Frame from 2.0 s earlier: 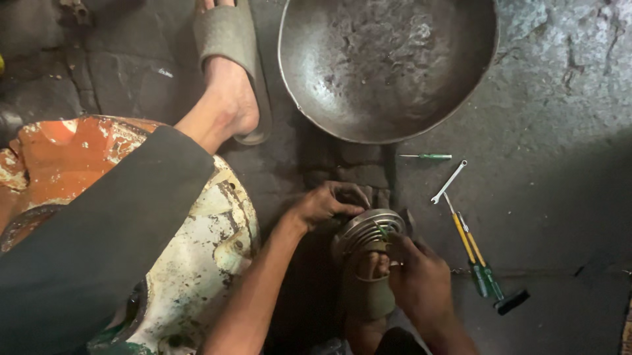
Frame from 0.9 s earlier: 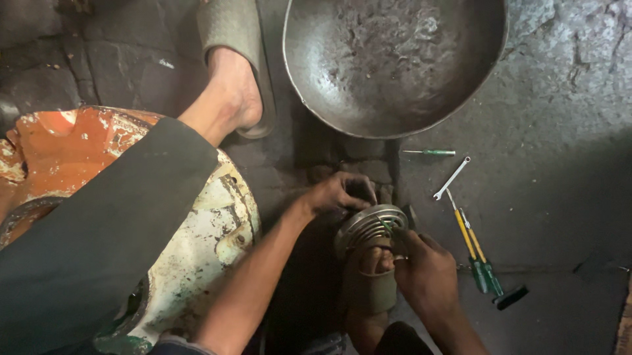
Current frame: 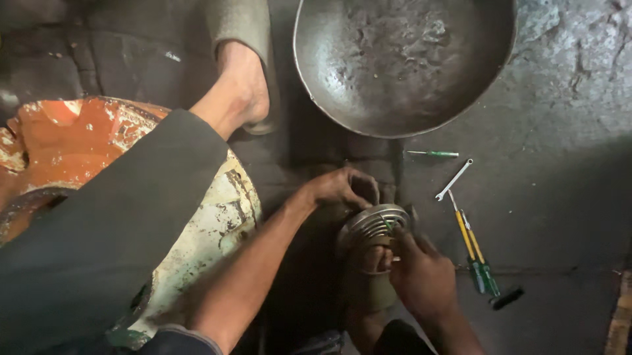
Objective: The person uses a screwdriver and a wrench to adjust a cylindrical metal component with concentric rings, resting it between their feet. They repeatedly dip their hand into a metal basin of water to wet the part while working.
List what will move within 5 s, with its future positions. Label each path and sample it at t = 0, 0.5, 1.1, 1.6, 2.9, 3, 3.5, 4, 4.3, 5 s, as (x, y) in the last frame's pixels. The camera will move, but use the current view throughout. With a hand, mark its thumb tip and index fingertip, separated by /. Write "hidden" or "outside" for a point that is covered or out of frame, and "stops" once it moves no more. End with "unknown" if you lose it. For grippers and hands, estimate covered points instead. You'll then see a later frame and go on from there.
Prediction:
round metal component with concentric rings: (373, 228) (385, 208) (385, 212) stops
green-handled screwdriver: (394, 232) (408, 212) (406, 213) (410, 212) (410, 217) (412, 215) (411, 217) (409, 213) stops
left hand: (369, 212)/(375, 206) (382, 191)/(391, 185) (384, 195)/(389, 192) stops
right hand: (396, 258)/(394, 229) (411, 212)/(409, 214) (401, 221)/(404, 212) (412, 225)/(415, 211) (415, 231)/(413, 225) (411, 225)/(411, 233) (410, 222)/(415, 218) (413, 230)/(415, 207) (412, 213)/(408, 213) (414, 235)/(416, 207)

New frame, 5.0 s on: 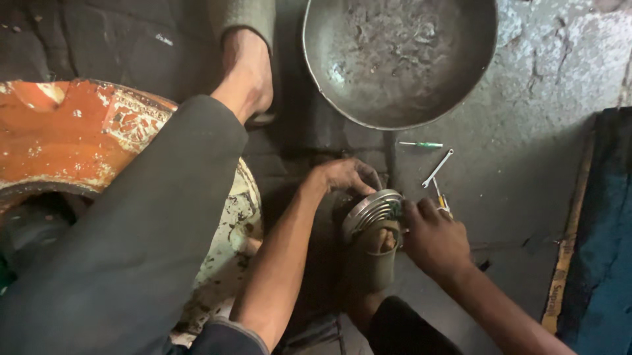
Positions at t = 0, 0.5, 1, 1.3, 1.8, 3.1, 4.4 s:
green-handled screwdriver: (401, 209) (402, 212) (403, 208) (404, 212) (394, 209) (396, 206) (434, 246)
left hand: (372, 196)/(378, 192) (373, 197)/(379, 191) (371, 194)/(377, 190) (372, 183)/(368, 182) (385, 208)/(383, 183) (382, 210)/(379, 189) (394, 197)/(386, 184)
right hand: (406, 233)/(408, 206) (404, 230)/(407, 210) (406, 230)/(405, 210) (405, 236)/(395, 224) (393, 216)/(398, 212) (393, 215)/(403, 212) (438, 250)/(433, 247)

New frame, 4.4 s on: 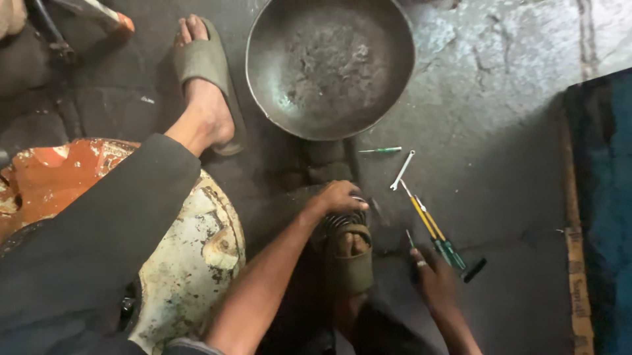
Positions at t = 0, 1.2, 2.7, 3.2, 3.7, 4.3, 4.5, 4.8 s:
green-handled screwdriver: (414, 249) (401, 219) (363, 203) (352, 188) stops
left hand: (367, 206)/(361, 196) (297, 63)/(304, 48) (331, 176)/(335, 177) (333, 200)/(341, 192) (332, 167)/(333, 154) (311, 74)/(308, 68) (303, 81)/(308, 79) (312, 88)/(309, 75)
right hand: (417, 253)/(414, 251) (404, 228)/(402, 226) (350, 207)/(352, 199) (354, 196)/(356, 189) (348, 198)/(349, 186) stops

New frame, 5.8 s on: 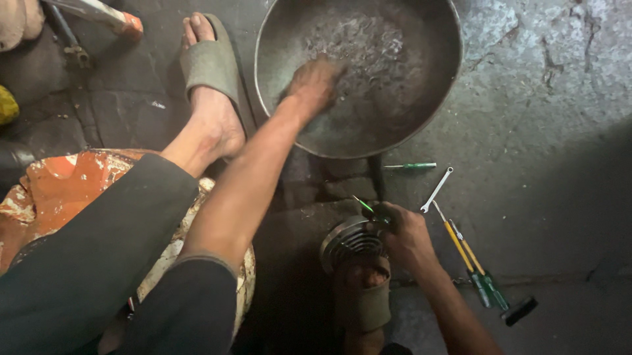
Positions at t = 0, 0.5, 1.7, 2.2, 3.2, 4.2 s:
left hand: (325, 87)/(346, 67) (321, 84)/(327, 77) (326, 89)/(342, 68) (316, 79)/(329, 63) (344, 210)/(348, 202) (345, 209)/(346, 203)

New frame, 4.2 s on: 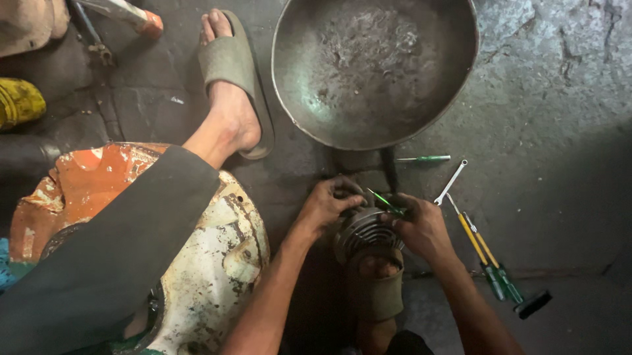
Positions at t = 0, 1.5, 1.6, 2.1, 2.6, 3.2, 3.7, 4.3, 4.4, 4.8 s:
round metal component with concentric rings: (368, 233) (367, 232) (367, 234) (367, 235) (366, 234) (359, 228) (363, 226) (377, 218) stops
green-handled screwdriver: (389, 205) (396, 210) (393, 210) (395, 210) (395, 210) (386, 207) (389, 202) (400, 198) (400, 198) (406, 199)
left hand: (359, 200)/(360, 195) (373, 208)/(378, 204) (372, 205)/(377, 204) (372, 212)/(376, 204) (369, 209)/(374, 204) (364, 210)/(372, 200) (363, 207)/(373, 200) (383, 214)/(373, 187) (383, 214)/(372, 189) (384, 214)/(376, 192)
right hand: (384, 218)/(389, 199) (387, 219)/(386, 206) (386, 219)/(387, 206) (386, 218)/(387, 205) (385, 219)/(385, 206) (382, 220)/(382, 204) (380, 214)/(382, 200) (391, 207)/(393, 196) (390, 208)/(392, 197) (403, 216)/(410, 193)

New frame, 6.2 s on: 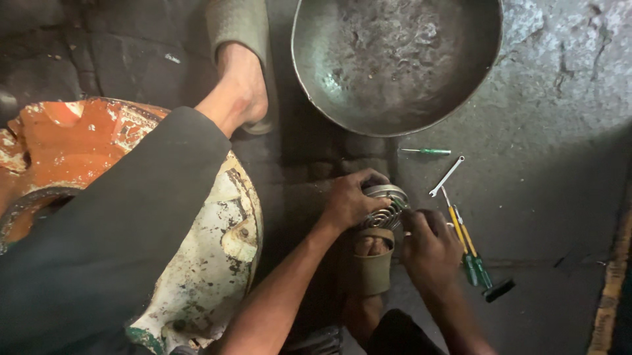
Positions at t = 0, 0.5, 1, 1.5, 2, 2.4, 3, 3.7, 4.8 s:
round metal component with concentric rings: (379, 207) (376, 210) (374, 211) (375, 211) (373, 222) (377, 229) stops
green-handled screwdriver: (406, 210) (412, 211) (413, 212) (412, 214) (419, 217) (414, 222) (417, 231) (415, 243) (419, 239)
left hand: (390, 202)/(385, 181) (374, 190)/(386, 178) (381, 192)/(385, 183) (382, 194)/(388, 184) (385, 200)/(389, 193) (388, 207)/(394, 200) (390, 210)/(394, 201) stops
right hand: (411, 228)/(407, 212) (417, 223)/(412, 209) (412, 224)/(411, 210) (415, 220)/(411, 214) (422, 225)/(415, 222) (405, 240)/(412, 227) (423, 237)/(421, 227) (413, 248)/(419, 240) (424, 239)/(429, 239)

